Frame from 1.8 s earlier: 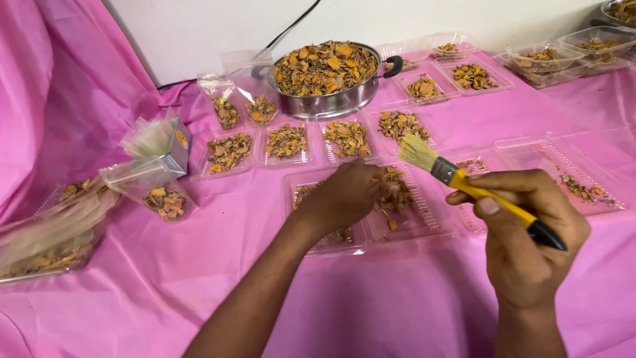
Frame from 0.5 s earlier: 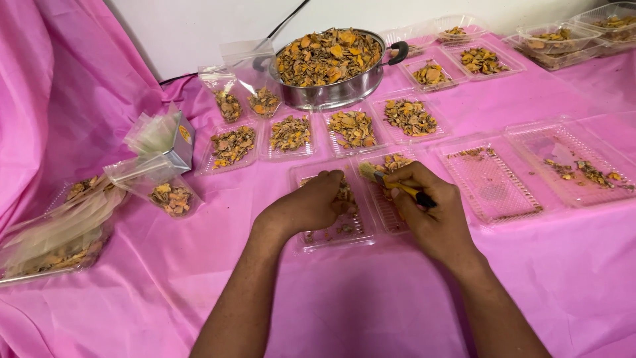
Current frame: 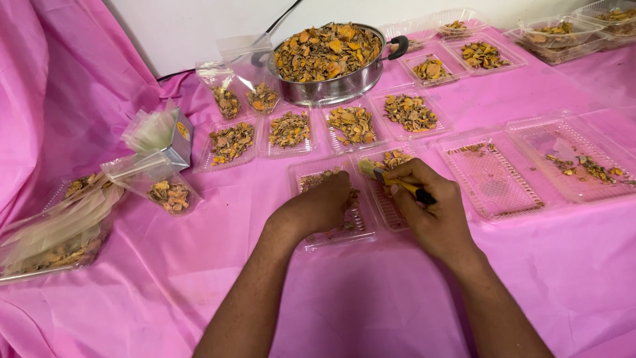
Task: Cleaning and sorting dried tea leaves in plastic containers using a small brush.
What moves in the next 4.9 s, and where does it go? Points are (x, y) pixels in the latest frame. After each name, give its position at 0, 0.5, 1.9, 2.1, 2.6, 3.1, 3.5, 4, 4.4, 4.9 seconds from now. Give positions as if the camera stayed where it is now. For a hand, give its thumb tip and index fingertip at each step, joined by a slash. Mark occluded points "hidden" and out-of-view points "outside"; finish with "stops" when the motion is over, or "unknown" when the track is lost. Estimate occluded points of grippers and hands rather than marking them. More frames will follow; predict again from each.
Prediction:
left hand: (343, 215)/(341, 201) (337, 208)/(344, 197) (340, 219)/(345, 211) (341, 216)/(347, 208) (338, 213)/(349, 204) (349, 201)/(346, 200) (341, 213)/(342, 211) (338, 217)/(343, 209) (341, 214)/(347, 208) (331, 222)/(342, 208)

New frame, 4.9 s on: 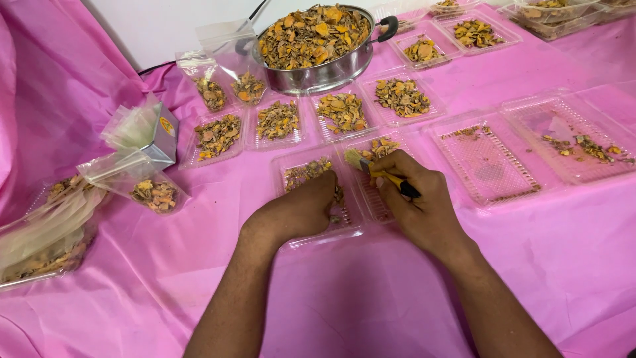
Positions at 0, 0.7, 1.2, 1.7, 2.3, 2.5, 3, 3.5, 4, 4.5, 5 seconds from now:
yellow-handled paintbrush: (382, 173) (382, 174) (384, 173) (357, 195) (368, 182) (365, 195) (370, 184) (337, 210) (361, 195) (401, 191) (400, 186)
small dried leaf piece: hidden hidden hidden (306, 152) (310, 151) (310, 153) (310, 150) (302, 146) (309, 149) (326, 176) (317, 166)
left hand: (321, 216)/(332, 200) (321, 213)/(333, 201) (312, 185)/(320, 180) (307, 150)/(310, 163) (309, 150)/(306, 165) (309, 151)/(310, 165) (309, 148)/(312, 158) (299, 145)/(301, 150) (309, 149)/(311, 159) (320, 170)/(326, 176) (315, 188)/(338, 183)
right hand: (382, 180)/(370, 171) (382, 181)/(369, 170) (382, 181)/(369, 170) (362, 208)/(349, 188) (376, 197)/(365, 169) (369, 204)/(356, 190) (376, 197)/(371, 169) (345, 223)/(333, 200) (369, 209)/(360, 183) (408, 195)/(392, 182) (408, 196)/(391, 179)

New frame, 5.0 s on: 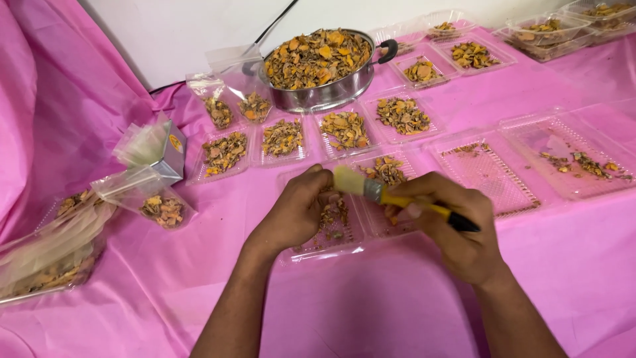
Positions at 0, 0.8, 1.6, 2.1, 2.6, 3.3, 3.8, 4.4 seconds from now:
yellow-handled paintbrush: (402, 200) (372, 212) (463, 174) (360, 207) (356, 210) (373, 194) (393, 179) (391, 185)
small dried leaf piece: (322, 180) (308, 162) hidden hidden hidden hidden hidden hidden
left hand: (319, 201)/(342, 197) (304, 163)/(307, 177) (368, 169)/(352, 192) (301, 197)/(310, 187) (342, 225)/(324, 201) (330, 226)/(323, 211) (328, 218)/(326, 199) (327, 198)/(332, 196)
right hand: (410, 209)/(393, 193) (381, 224)/(368, 205) (471, 181)/(458, 165) (364, 223)/(343, 202) (359, 222)/(338, 213) (375, 204)/(359, 188) (390, 187)/(379, 175) (388, 193)/(378, 175)

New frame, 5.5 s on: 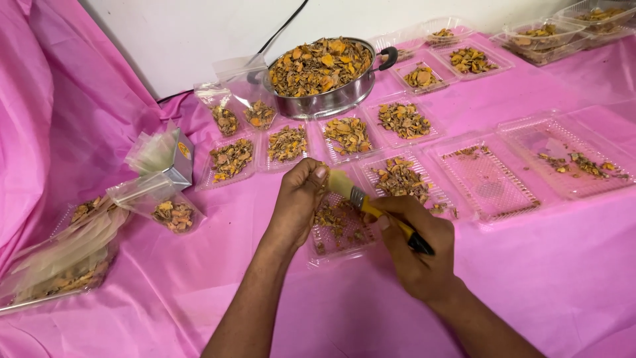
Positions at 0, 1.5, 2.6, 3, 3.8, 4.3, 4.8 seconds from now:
yellow-handled paintbrush: (379, 212) (405, 199) (410, 197) (394, 202) (379, 206) (466, 163) (453, 171)
small dried leaf piece: (327, 173) (342, 180) (334, 181) (331, 181) (320, 163) (374, 152) hidden
left hand: (325, 168)/(323, 183) (340, 184)/(344, 190) (347, 192)/(350, 193) (336, 183)/(341, 182) (322, 168)/(328, 176) (375, 149)/(370, 170) (337, 179)/(351, 167)
right hand: (384, 219)/(373, 204) (410, 205)/(394, 196) (413, 206)/(394, 197) (396, 213)/(379, 200) (388, 215)/(375, 198) (476, 167)/(465, 152) (457, 173)/(446, 162)

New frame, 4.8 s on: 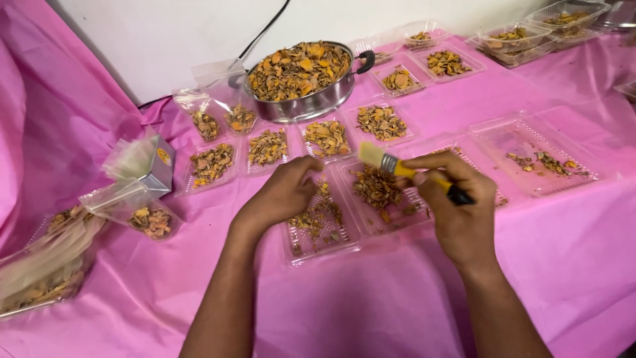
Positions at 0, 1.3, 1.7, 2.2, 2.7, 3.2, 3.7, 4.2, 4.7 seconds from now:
yellow-handled paintbrush: (413, 173) (301, 203) (304, 210) (351, 204) (359, 201) (348, 176) (321, 178) (341, 222) (333, 223)
small dried leaf piece: hidden hidden hidden hidden hidden hidden (311, 197) (286, 173) (292, 174)
left hand: (310, 182)/(324, 170) (278, 192)/(281, 188) (280, 196)/(281, 190) (314, 218)/(314, 224) (292, 208)/(297, 197) (318, 198)/(319, 197) (316, 201)/(322, 200) (278, 178)/(286, 176) (285, 177)/(293, 174)
right hand: (417, 175)/(407, 164) (309, 214)/(302, 212) (307, 220)/(300, 218) (355, 211)/(345, 202) (361, 207)/(351, 196) (342, 193)/(328, 182) (313, 198)/(308, 203) (354, 226)/(340, 216) (350, 228)/(330, 221)

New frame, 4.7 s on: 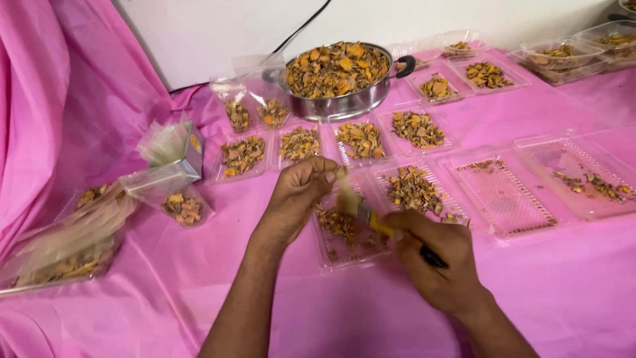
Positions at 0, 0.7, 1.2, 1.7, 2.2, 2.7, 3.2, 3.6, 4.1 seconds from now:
yellow-handled paintbrush: (386, 227) (419, 214) (407, 178) (414, 190) (421, 207) (430, 212) (429, 214) (407, 209) (418, 213)
small dried leaf piece: (340, 172) (351, 178) (361, 190) (371, 203) (368, 197) (356, 187) (349, 182) stops
left hand: (334, 174)/(340, 172) (340, 179)/(347, 180) (368, 207)/(373, 213) (364, 198)/(372, 207) (369, 210)/(374, 212) (347, 205)/(345, 200) (340, 198)/(341, 195) (340, 198)/(340, 192) (337, 200)/(333, 196)
right hand: (404, 233)/(383, 224) (438, 219)/(420, 207) (393, 208)/(383, 188) (379, 214)/(378, 204) (374, 213)/(368, 204) (380, 237)/(413, 248) (468, 237)/(435, 209) (436, 215)/(409, 206) (451, 223)/(418, 210)

